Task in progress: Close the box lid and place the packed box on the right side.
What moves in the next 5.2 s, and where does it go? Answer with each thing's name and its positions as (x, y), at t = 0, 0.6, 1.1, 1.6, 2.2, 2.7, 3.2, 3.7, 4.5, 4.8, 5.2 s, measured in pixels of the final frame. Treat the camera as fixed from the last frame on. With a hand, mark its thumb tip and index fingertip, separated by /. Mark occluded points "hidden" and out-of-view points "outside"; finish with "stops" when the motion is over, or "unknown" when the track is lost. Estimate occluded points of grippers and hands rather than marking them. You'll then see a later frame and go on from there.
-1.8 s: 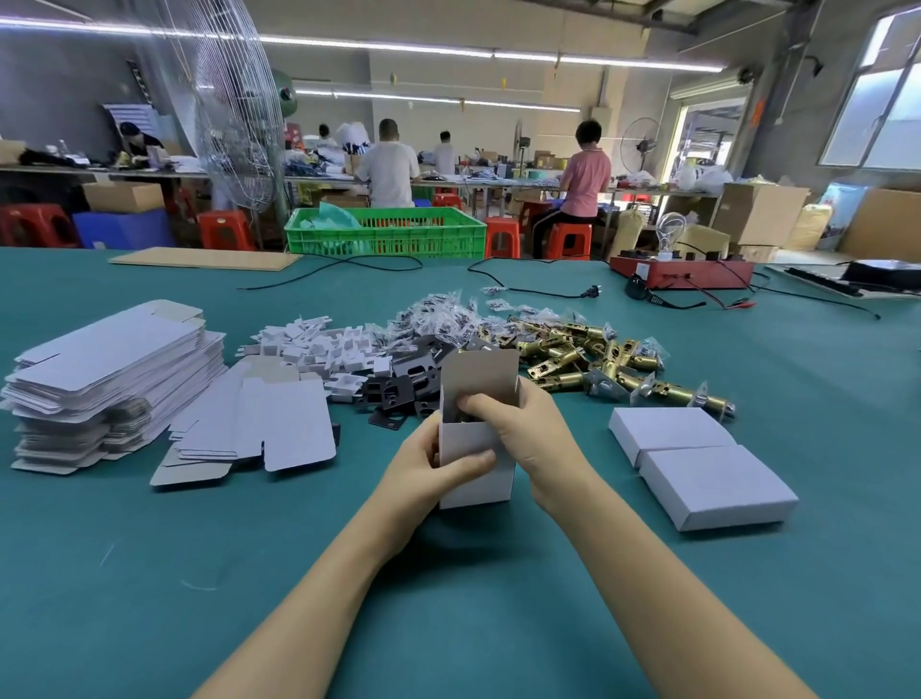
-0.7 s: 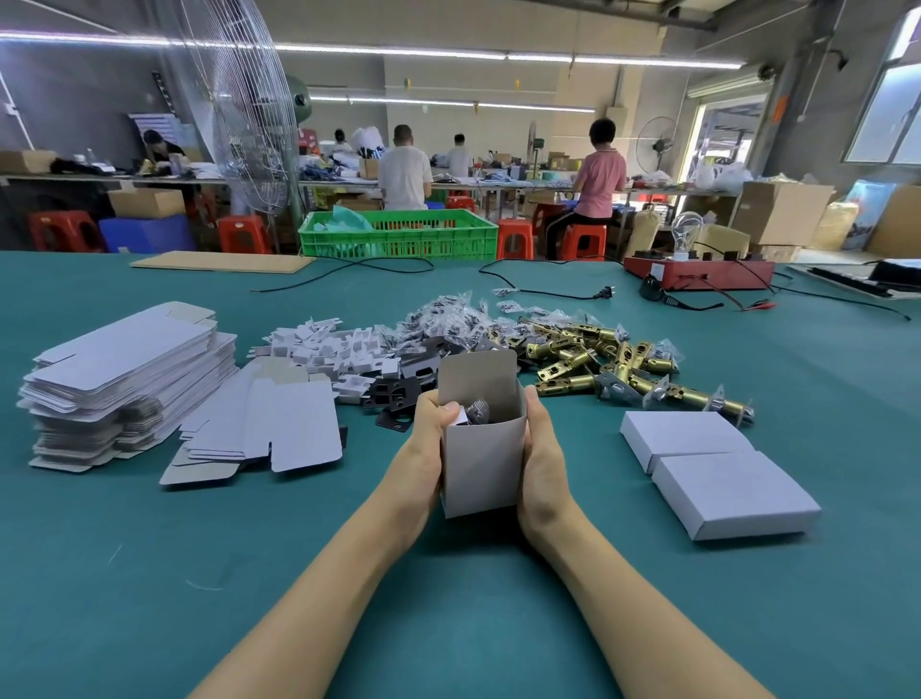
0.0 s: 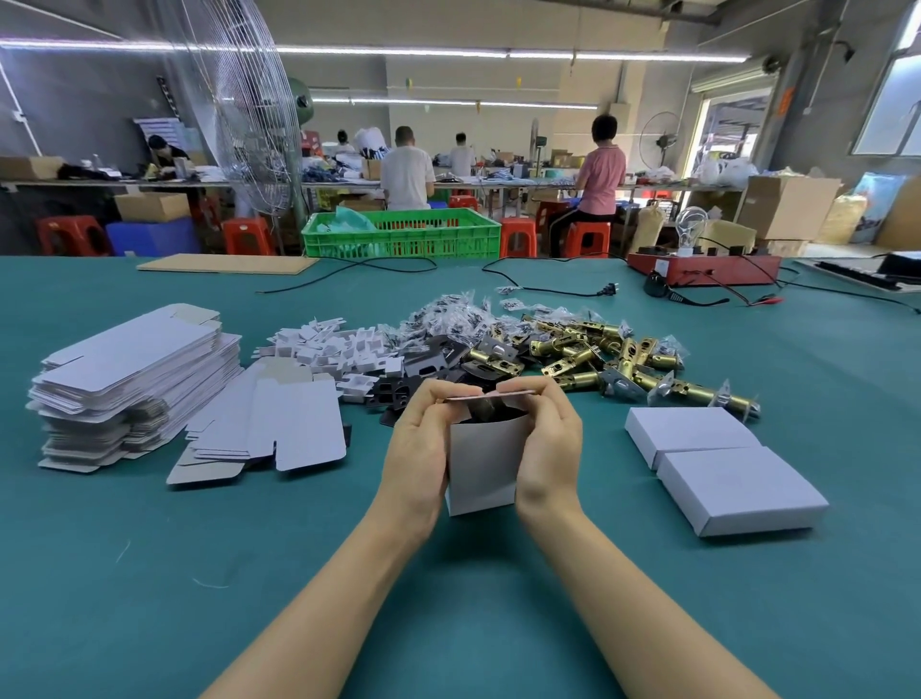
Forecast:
white cardboard box: (485, 455) (478, 446) (471, 447) (470, 446) (471, 450) (471, 447) (472, 436) (487, 444) (525, 420) (647, 428) (785, 568)
left hand: (458, 402)/(479, 401) (461, 399)/(475, 384) (446, 394)/(464, 379) (452, 400)/(473, 387) (454, 402)/(469, 397) (457, 411)/(471, 403) (476, 428)/(460, 389) (481, 438)/(473, 422) (455, 407)/(474, 444) (476, 424)/(485, 459) (483, 428)/(489, 463)
right hand: (524, 396)/(496, 395) (507, 401)/(492, 387) (500, 394)/(493, 382) (501, 398)/(493, 386) (506, 399)/(498, 393) (495, 405)/(492, 400) (482, 405)/(496, 400) (504, 401)/(513, 407) (495, 430)/(524, 372) (609, 435)/(646, 377) (726, 559)/(782, 484)

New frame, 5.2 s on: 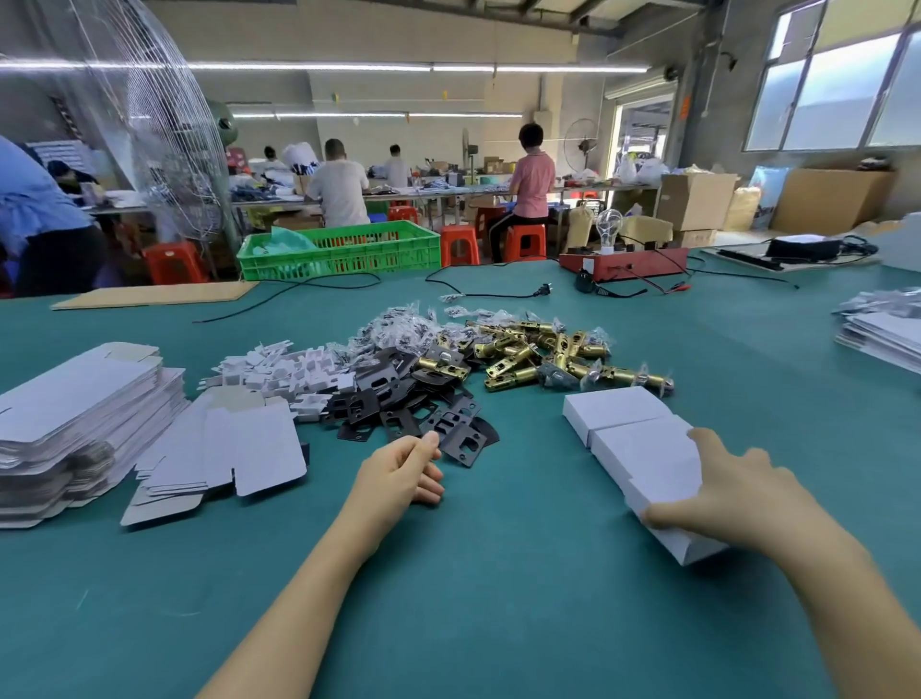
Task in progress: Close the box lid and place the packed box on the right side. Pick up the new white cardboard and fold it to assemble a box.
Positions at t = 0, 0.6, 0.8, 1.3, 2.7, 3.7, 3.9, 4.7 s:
white cardboard box: (682, 512) (690, 511) (710, 498) stops
white cardboard box: (260, 444) (260, 444) (260, 444) (260, 444) (426, 399) (393, 408) (417, 402) (429, 403)
left hand: (431, 431)/(440, 462) (432, 433)/(441, 465) (432, 434)/(441, 465) (426, 445)/(429, 438) (440, 451)/(441, 437) (379, 413)/(385, 399) (395, 414)/(400, 434) (400, 417)/(404, 419)
right hand: (642, 514)/(683, 445) (630, 500)/(702, 479) (531, 455)/(576, 455) (473, 433)/(491, 453) (447, 408)/(439, 418) (446, 362)/(449, 353) (447, 342)/(445, 329) (440, 386)/(415, 358)

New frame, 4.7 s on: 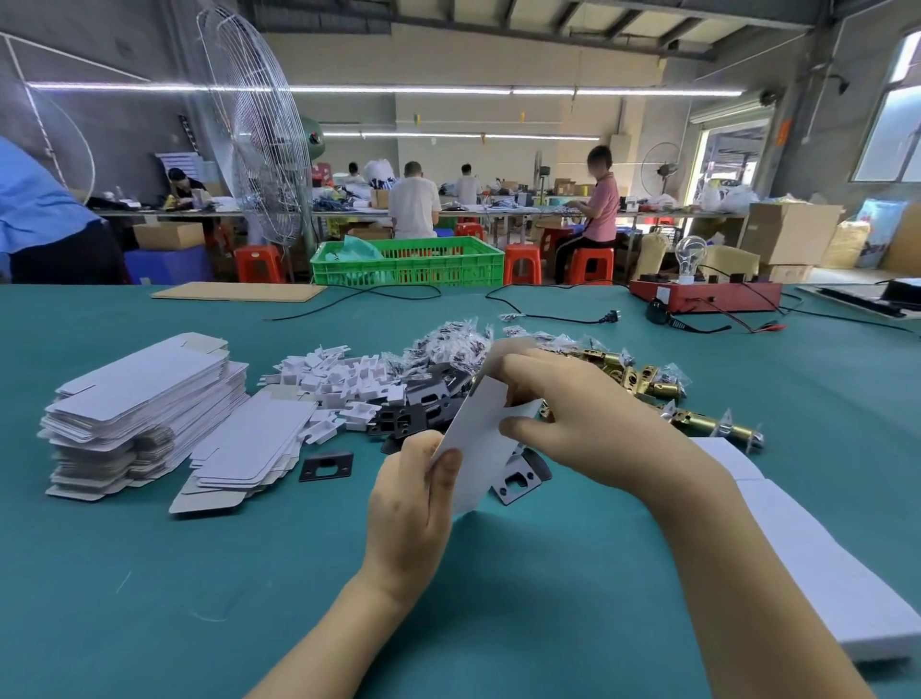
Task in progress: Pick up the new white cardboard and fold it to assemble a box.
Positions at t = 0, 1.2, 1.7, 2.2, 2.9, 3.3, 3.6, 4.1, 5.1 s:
white cardboard box: (482, 432) (464, 429) (435, 405) (473, 433) (493, 435) (479, 434) (467, 436) (470, 441) (464, 453)
left hand: (449, 444)/(452, 445) (480, 468)/(426, 420) (481, 452)/(402, 424) (490, 450)/(457, 419) (487, 434)/(469, 378) (425, 374)/(485, 370) (432, 369)/(477, 361) (437, 386)/(464, 350) (408, 379)/(444, 378)
right hand: (495, 415)/(471, 381) (456, 417)/(490, 425) (399, 402)/(470, 365) (451, 375)/(490, 395) (552, 340)/(496, 353) (526, 348)/(491, 352) (505, 351)/(454, 358) (496, 363)/(451, 368) (499, 380)/(462, 375)

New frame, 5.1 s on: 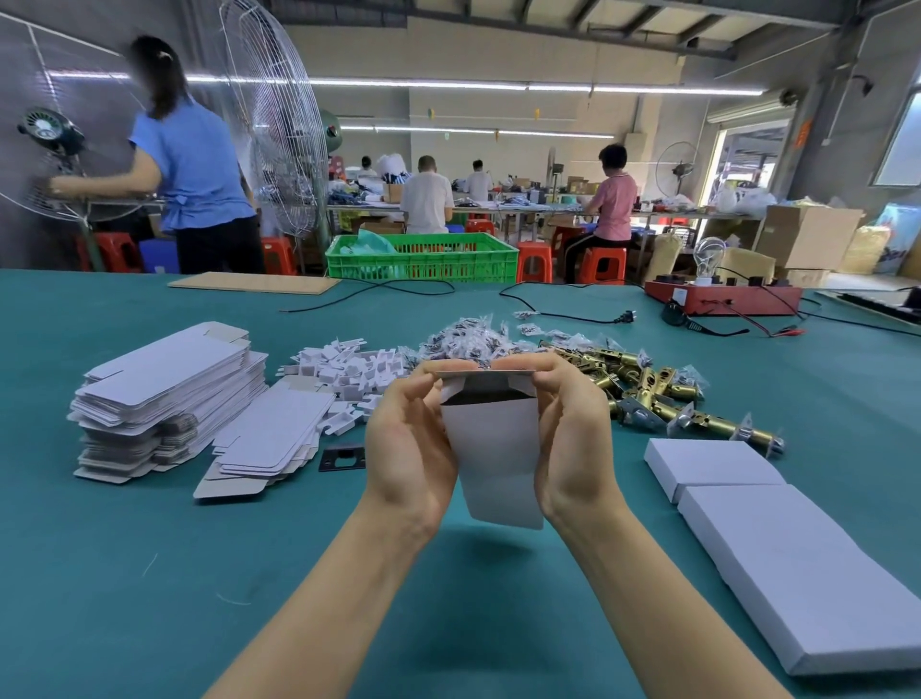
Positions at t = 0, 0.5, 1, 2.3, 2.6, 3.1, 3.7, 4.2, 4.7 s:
white cardboard box: (494, 447) (496, 450) (494, 454) (487, 471) (495, 475) (504, 473) (484, 434) (489, 417) (468, 442)
left hand: (438, 372)/(474, 372) (461, 359)/(484, 361) (476, 366)/(487, 358) (463, 372)/(479, 369) (465, 376)/(480, 374) (481, 365)/(492, 386) (499, 391)/(488, 348) (522, 466)/(509, 407) (479, 450)/(463, 421)
right hand: (529, 376)/(493, 370) (506, 366)/(494, 370) (507, 375)/(493, 359) (503, 370)/(493, 369) (509, 373)/(502, 370) (514, 356)/(533, 381) (526, 350)/(519, 363) (504, 416)/(495, 421) (486, 454)/(485, 445)

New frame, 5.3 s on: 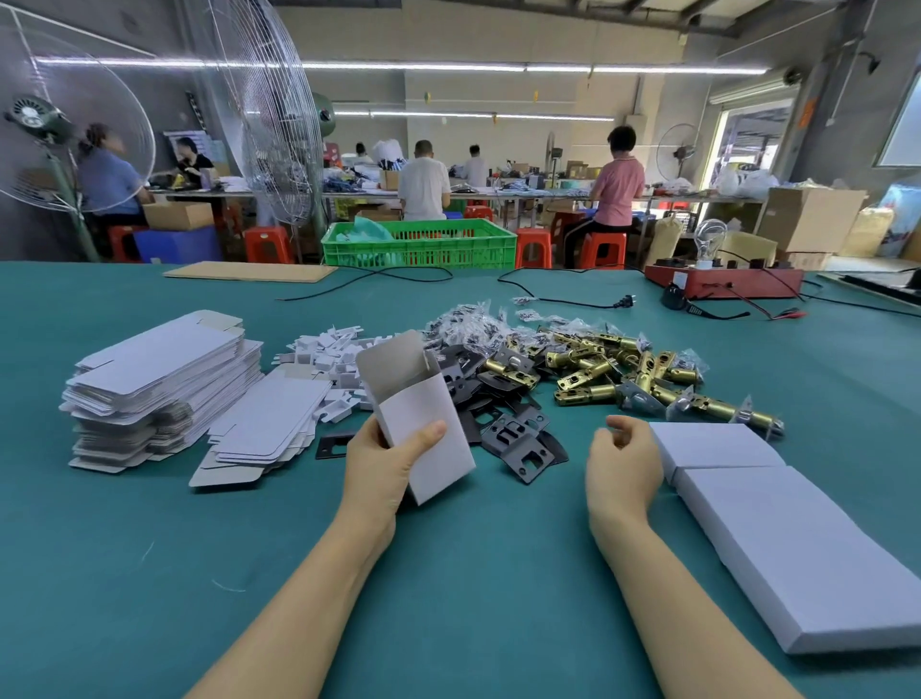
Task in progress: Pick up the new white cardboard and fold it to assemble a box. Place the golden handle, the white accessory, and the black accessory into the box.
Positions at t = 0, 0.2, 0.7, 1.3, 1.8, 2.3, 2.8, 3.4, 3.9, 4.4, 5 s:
white cardboard box: (422, 428) (435, 430) (446, 432) (465, 439) (462, 436) (460, 437) (459, 435) (459, 437) (482, 443) stops
golden door latch: (590, 393) (590, 393) (590, 393) (590, 393) (590, 393) (590, 393) (561, 385) (559, 356) (486, 342) (494, 362) (484, 376)
black strike plate: (528, 460) (528, 460) (557, 426) (579, 412) (574, 435) (557, 464) stops
left hand: (443, 425)/(422, 407) (457, 434)/(439, 411) (466, 442)/(450, 410) (489, 453)/(470, 415) (486, 449)/(467, 415) (480, 445)/(464, 414) (480, 445)/(462, 414) (482, 447)/(464, 415) (497, 458)/(486, 423) stops
right hand: (608, 429)/(602, 420) (519, 431)/(547, 415) (563, 420)/(552, 431) (583, 395)/(569, 397) (581, 432)/(579, 419) (582, 409)/(588, 409) (580, 401)/(564, 382) (584, 336)/(598, 337) (524, 313)/(530, 307) (508, 323)/(521, 327) (483, 360)/(501, 355)

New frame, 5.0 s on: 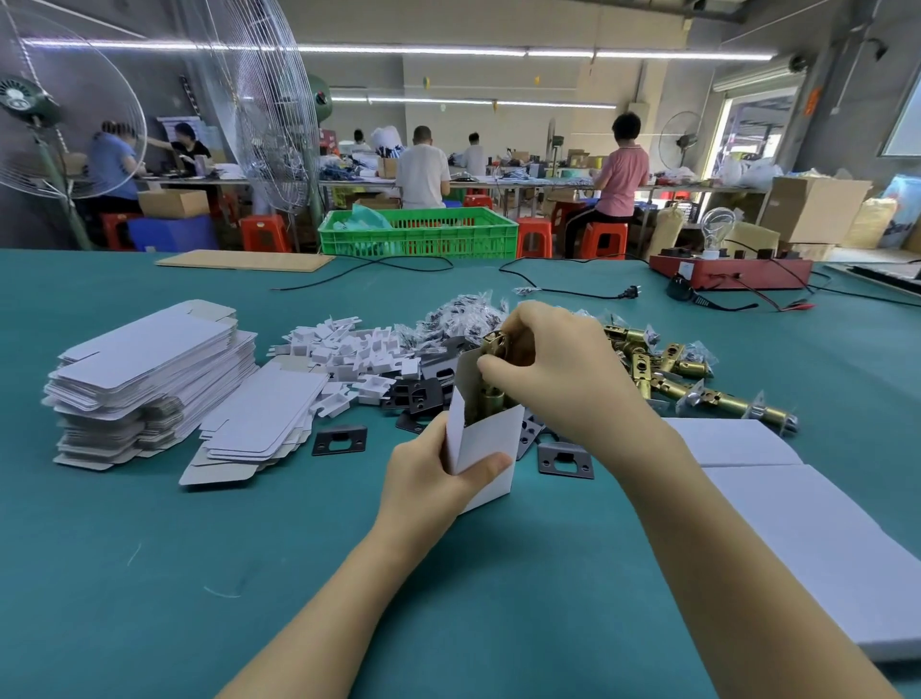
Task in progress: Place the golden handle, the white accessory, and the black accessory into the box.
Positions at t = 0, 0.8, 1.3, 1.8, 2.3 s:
white cardboard box: (484, 444) (475, 444) (473, 445) (462, 435) (463, 433)
left hand: (504, 452)/(483, 416) (502, 448)/(485, 426) (490, 443)/(478, 430) (481, 435)/(467, 414) (482, 438)/(465, 413)
right hand: (485, 352)/(504, 348) (491, 371)/(508, 368) (485, 364)/(488, 370) (545, 414)/(548, 408) (552, 457)/(553, 456)

